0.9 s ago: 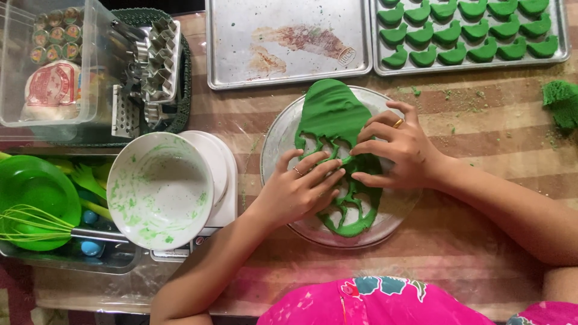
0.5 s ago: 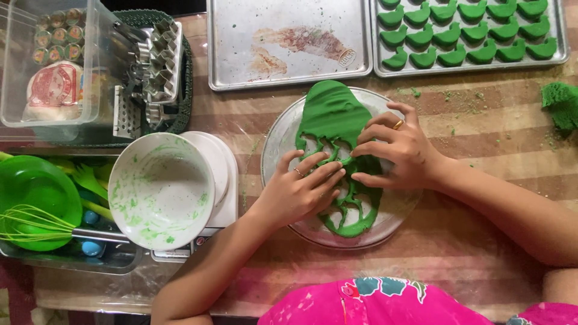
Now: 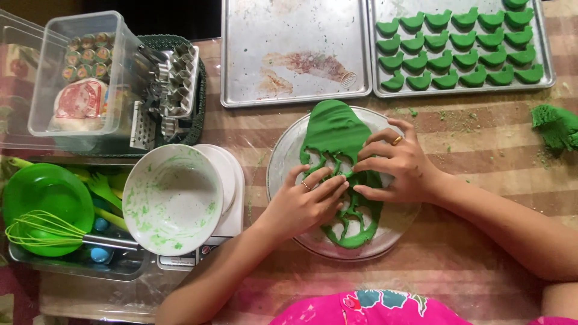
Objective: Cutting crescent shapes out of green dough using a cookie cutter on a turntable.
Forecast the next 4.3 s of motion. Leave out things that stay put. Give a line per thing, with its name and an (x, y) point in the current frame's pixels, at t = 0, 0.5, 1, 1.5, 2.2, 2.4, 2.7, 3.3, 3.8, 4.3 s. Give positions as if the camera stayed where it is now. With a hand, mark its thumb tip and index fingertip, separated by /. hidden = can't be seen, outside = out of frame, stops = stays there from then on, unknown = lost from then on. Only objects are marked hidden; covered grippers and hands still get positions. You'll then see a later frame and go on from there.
left hand: (340, 201)/(345, 187) (340, 200)/(344, 187) (342, 202)/(344, 187) (343, 204)/(345, 185) (356, 226)/(359, 196) (357, 226)/(357, 192) (356, 225)/(358, 189) (357, 225)/(361, 189) (356, 225)/(362, 189) (354, 222)/(352, 190)
right hand: (352, 185)/(356, 169) (356, 184)/(358, 172) (358, 181)/(359, 173) (354, 182)/(359, 172) (367, 179)/(371, 171) (365, 179)/(368, 169) (362, 178)/(367, 169) (364, 177)/(369, 172) (364, 177)/(368, 172) (360, 181)/(368, 171)

